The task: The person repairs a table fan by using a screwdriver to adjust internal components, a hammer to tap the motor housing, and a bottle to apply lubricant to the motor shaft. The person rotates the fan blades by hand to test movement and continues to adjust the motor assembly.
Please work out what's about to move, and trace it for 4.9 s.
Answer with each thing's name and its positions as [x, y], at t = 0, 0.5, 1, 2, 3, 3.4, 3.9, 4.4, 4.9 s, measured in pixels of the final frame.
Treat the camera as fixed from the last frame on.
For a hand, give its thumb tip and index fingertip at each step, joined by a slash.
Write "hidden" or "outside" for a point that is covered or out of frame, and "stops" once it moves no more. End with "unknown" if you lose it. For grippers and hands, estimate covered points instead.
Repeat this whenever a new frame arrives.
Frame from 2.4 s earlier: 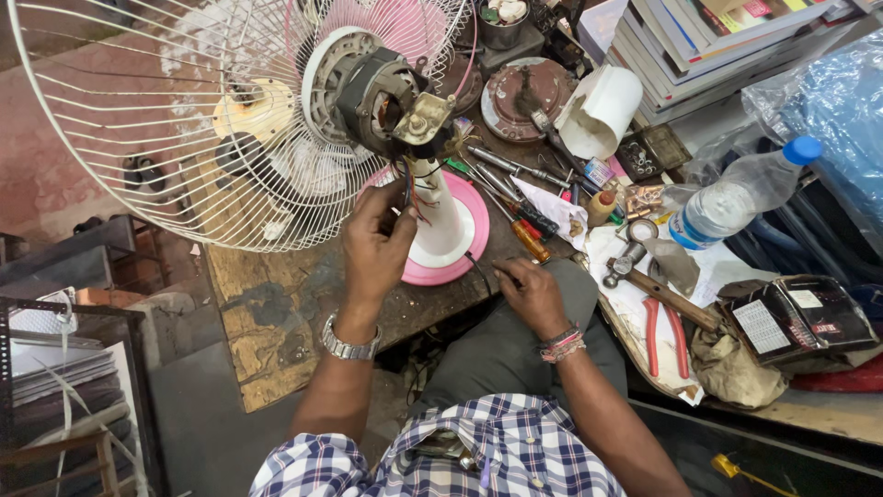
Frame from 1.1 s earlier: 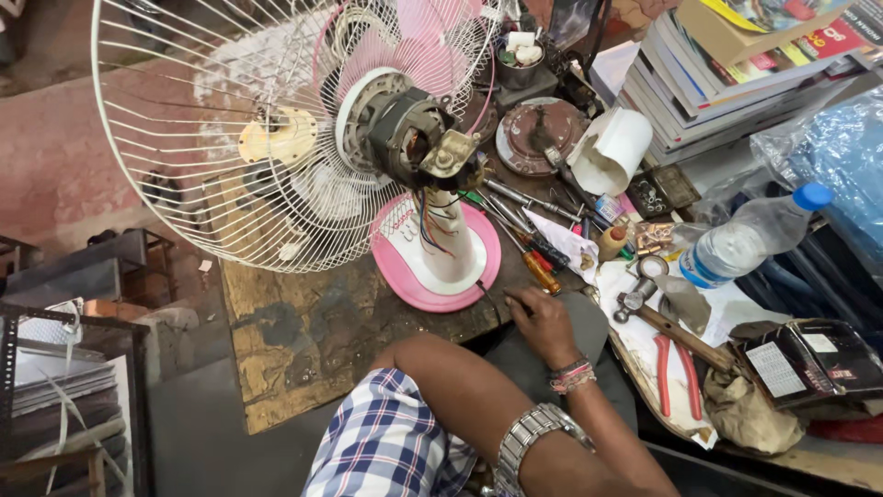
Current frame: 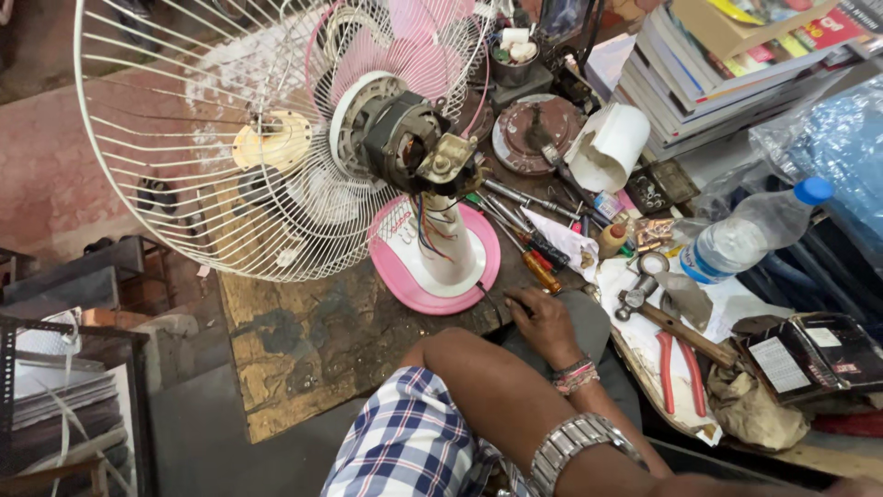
small blue and white box: hidden hidden [475, 150] [475, 150] [475, 150] [475, 150] [470, 150] [538, 176] [538, 176]
right hand: [510, 303]/[509, 292] [510, 306]/[509, 296] [515, 304]/[512, 292] [508, 298]/[507, 282] [507, 295]/[506, 280] [490, 191]/[495, 171] [461, 180]/[457, 164] [499, 214]/[497, 205] [476, 179]/[475, 172]

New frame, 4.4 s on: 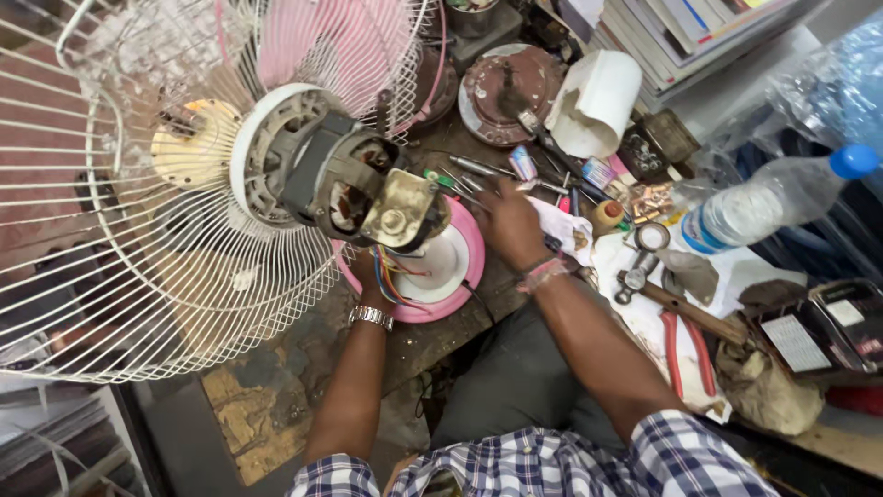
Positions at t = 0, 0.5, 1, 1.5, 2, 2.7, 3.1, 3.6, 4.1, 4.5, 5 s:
pink and white table fan: [339, 177] [339, 177] [339, 177] [339, 177] [339, 177] [348, 162] [352, 154] [350, 177] stops
left hand: [389, 257]/[386, 259] [391, 258]/[388, 260] [395, 263]/[391, 263] [392, 248]/[388, 249] [366, 290]/[353, 274] [410, 200]/[279, 89] [410, 202]/[327, 98] [407, 219]/[347, 118] [416, 225]/[340, 120] [418, 227]/[343, 117] [420, 228]/[350, 121]
right hand: [482, 212]/[478, 202] [453, 169]/[451, 162] [452, 152]/[454, 155] [472, 273]/[480, 265] [534, 318]/[526, 293] [424, 141]/[413, 121] [411, 146]/[403, 128] [495, 161]/[497, 142] [475, 218]/[487, 187] [474, 214]/[485, 193] [492, 202]/[497, 194]

